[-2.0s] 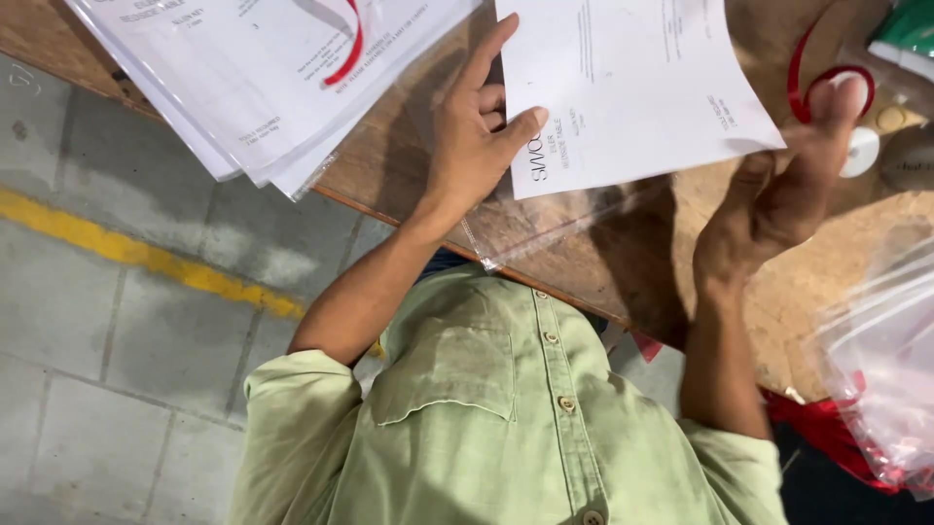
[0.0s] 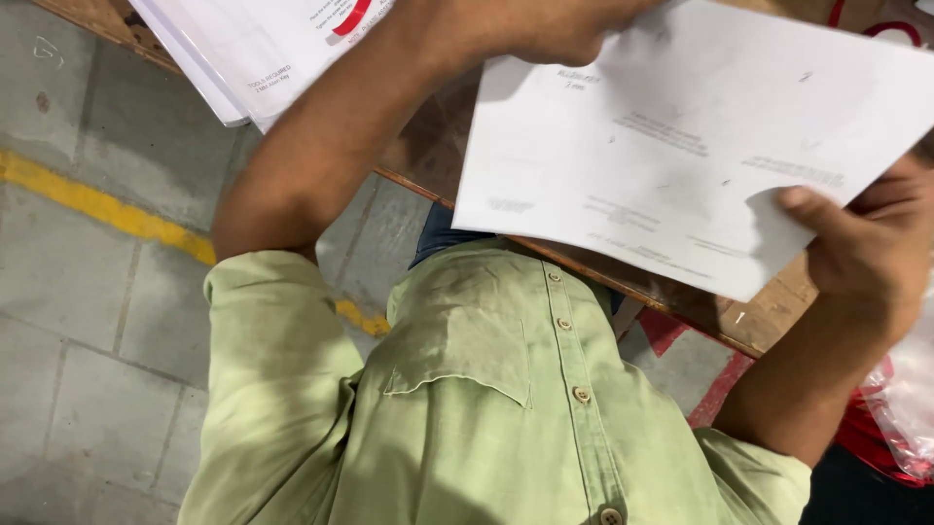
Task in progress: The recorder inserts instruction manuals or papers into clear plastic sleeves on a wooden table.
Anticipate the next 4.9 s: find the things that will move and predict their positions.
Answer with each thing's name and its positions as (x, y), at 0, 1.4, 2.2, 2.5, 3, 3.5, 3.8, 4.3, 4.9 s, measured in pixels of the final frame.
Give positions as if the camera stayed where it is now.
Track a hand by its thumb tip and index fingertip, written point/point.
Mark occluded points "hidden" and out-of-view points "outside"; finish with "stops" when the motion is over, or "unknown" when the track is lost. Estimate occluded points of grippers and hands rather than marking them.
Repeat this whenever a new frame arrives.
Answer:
white printed instruction sheet: (686, 139) (700, 284) (713, 281) (709, 274) (706, 245) (682, 198) (669, 166) (652, 154) (642, 148)
clear plastic sleeve: hidden (534, 98) (532, 94) (529, 94) (548, 91) (588, 99) (591, 88) (604, 85) (603, 77)
left hand: (611, 28)/(642, 6) (567, 146)/(562, 143) (593, 172)/(612, 138) (596, 174)/(616, 136) (607, 167)/(631, 125) (616, 197)/(653, 159) (628, 210)/(670, 176) (621, 199)/(664, 165) (619, 190)/(665, 164)
right hand: (797, 185)/(811, 160) (745, 347)/(743, 352) (768, 372)/(779, 365) (769, 363)/(787, 362) (732, 340)/(728, 337) (704, 288)/(710, 278) (691, 258)/(697, 243) (689, 254)/(709, 240) (675, 249)/(692, 227)

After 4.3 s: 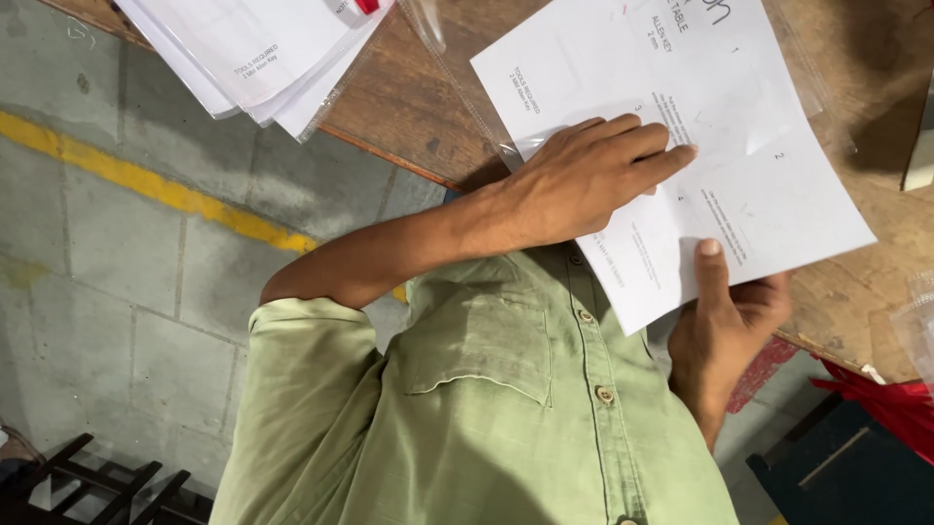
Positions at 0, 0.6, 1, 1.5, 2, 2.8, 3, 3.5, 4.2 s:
white printed instruction sheet: (674, 134) (662, 128) (661, 135) (656, 123) (655, 125) (633, 67) (641, 54) (629, 42) (646, 24)
clear plastic sleeve: (620, 58) (617, 50) (616, 55) (606, 46) (613, 51) (621, 38) (628, 35) (621, 35) (644, 36)
left hand: (640, 185)/(687, 147) (637, 177)/(688, 146) (638, 176)/(676, 144) (636, 180)/(682, 156) (625, 177)/(681, 156) (623, 191)/(692, 178) (625, 193)/(697, 176) (618, 185)/(694, 168) (640, 202)/(712, 195)
right hand: (716, 247)/(741, 230) (700, 241)/(721, 216) (699, 250)/(704, 239) (695, 231)/(707, 211) (702, 232)/(707, 230) (681, 191)/(688, 170) (684, 187)/(686, 176) (671, 187)/(677, 170) (683, 175)/(677, 178)

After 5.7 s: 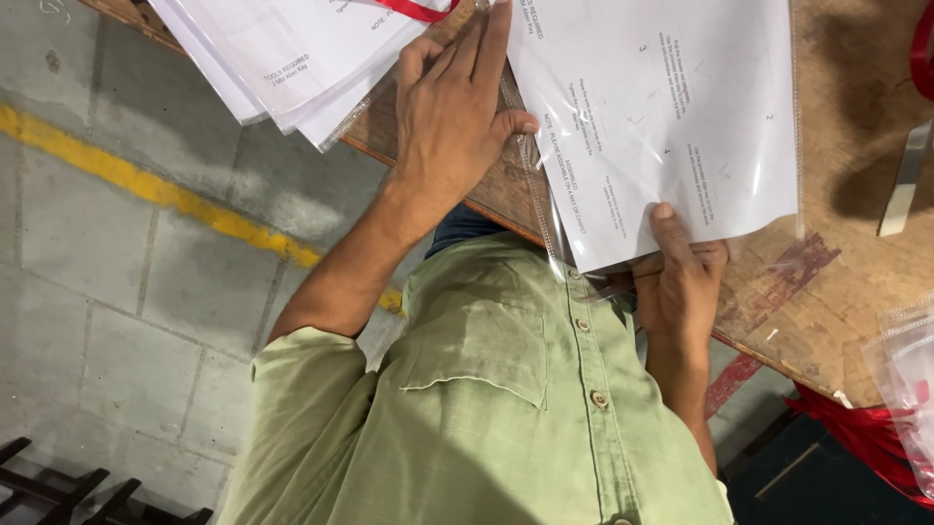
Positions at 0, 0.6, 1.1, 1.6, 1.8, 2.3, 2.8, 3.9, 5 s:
white printed instruction sheet: (660, 105) (655, 88) (655, 91) (644, 88) (658, 83) (645, 78) (651, 80) (635, 82) (633, 83)
clear plastic sleeve: (657, 117) (658, 102) (663, 102) (647, 101) (659, 94) (651, 93) (655, 96) (638, 101) (636, 101)
left hand: (541, 126)/(497, 5) (543, 126)/outside (543, 131)/outside (541, 130)/outside (535, 124)/outside (514, 87)/(505, 31) (515, 87)/(505, 30) (512, 72)/(500, 26) (524, 98)/(476, 13)
right hand: (663, 210)/(660, 196) (640, 213)/(648, 200) (652, 244)/(662, 238) (574, 209)/(585, 144) (543, 148)/(545, 73) (534, 105)/(533, 37) (536, 86)/(542, 18) (581, 91)/(598, 11) (591, 92)/(628, 7)

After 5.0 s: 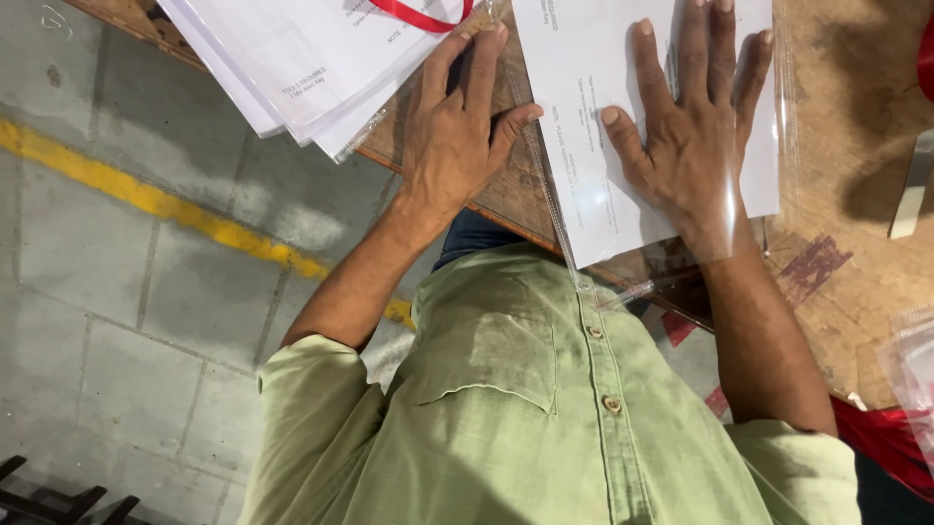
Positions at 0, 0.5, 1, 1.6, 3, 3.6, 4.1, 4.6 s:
white printed instruction sheet: (649, 95) (672, 110) (661, 111) (652, 104) (659, 106) (709, 118) (691, 90) (687, 80)
clear plastic sleeve: (654, 114) (676, 125) (665, 129) (655, 118) (661, 124) (698, 140) (680, 118) (685, 104)
left hand: (540, 109)/(494, 27) (552, 112)/(516, 33) (591, 131)/(561, 52) (633, 282)/(663, 248) (643, 277)/(679, 236) (671, 174)/(677, 88) (638, 117)/(645, 29) unknown
right hand: (608, 104)/(645, 19) (622, 107)/(649, 18) (607, 191)/(613, 117) (599, 131)/(642, 41) (618, 86)/(642, 45) (759, 192)/(783, 162) (762, 82)/(791, 44) (646, 171)/(626, 157)

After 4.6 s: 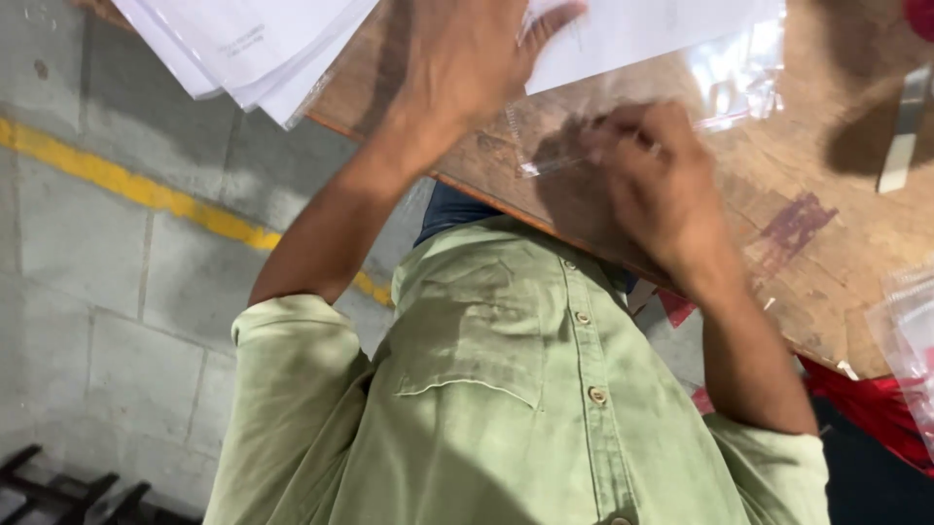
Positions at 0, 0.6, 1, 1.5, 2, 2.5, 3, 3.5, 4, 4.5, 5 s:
white printed instruction sheet: (653, 48) (644, 33) (644, 33) (644, 33) (644, 33) (644, 33) (580, 83) (571, 85) stops
clear plastic sleeve: (656, 75) (661, 52) (653, 52) (652, 62) (625, 80) (599, 98) (573, 104) (568, 91) stops
thin adhesive backing strip: (700, 128) (700, 128) (702, 134) (716, 136) (816, 423) hidden hidden hidden hidden hidden hidden
right hand: (614, 150)/(590, 135) (551, 227)/(535, 208) (539, 184)/(535, 172) (605, 206)/(581, 200) (736, 456)/(731, 450) (680, 260)/(719, 193) (649, 287)/(681, 174) (652, 212)/(664, 162) (663, 160)/(678, 152) (671, 157)/(693, 149) (672, 156)/(730, 127)

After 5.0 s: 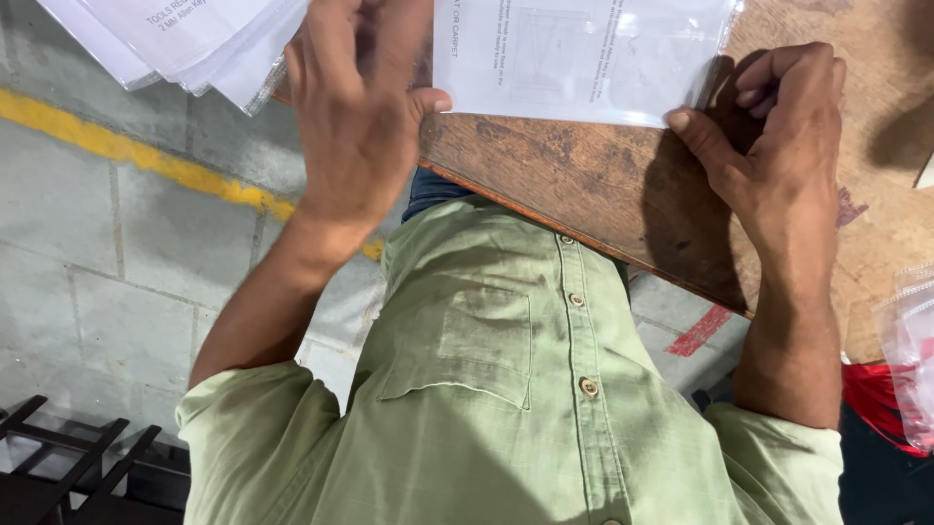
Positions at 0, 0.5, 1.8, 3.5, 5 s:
white printed instruction sheet: (578, 47) (591, 42) (591, 42) outside outside
clear plastic sleeve: (575, 47) (588, 42) (588, 42) outside outside
left hand: (448, 78)/outside (442, 101)/(478, 45) (493, 153)/(420, 1) outside (574, 138)/(567, 32)
right hand: (685, 130)/(755, 98) (677, 119)/(706, 75) (597, 145)/(697, 28) (521, 142)/(534, 83) (881, 389)/(885, 388)

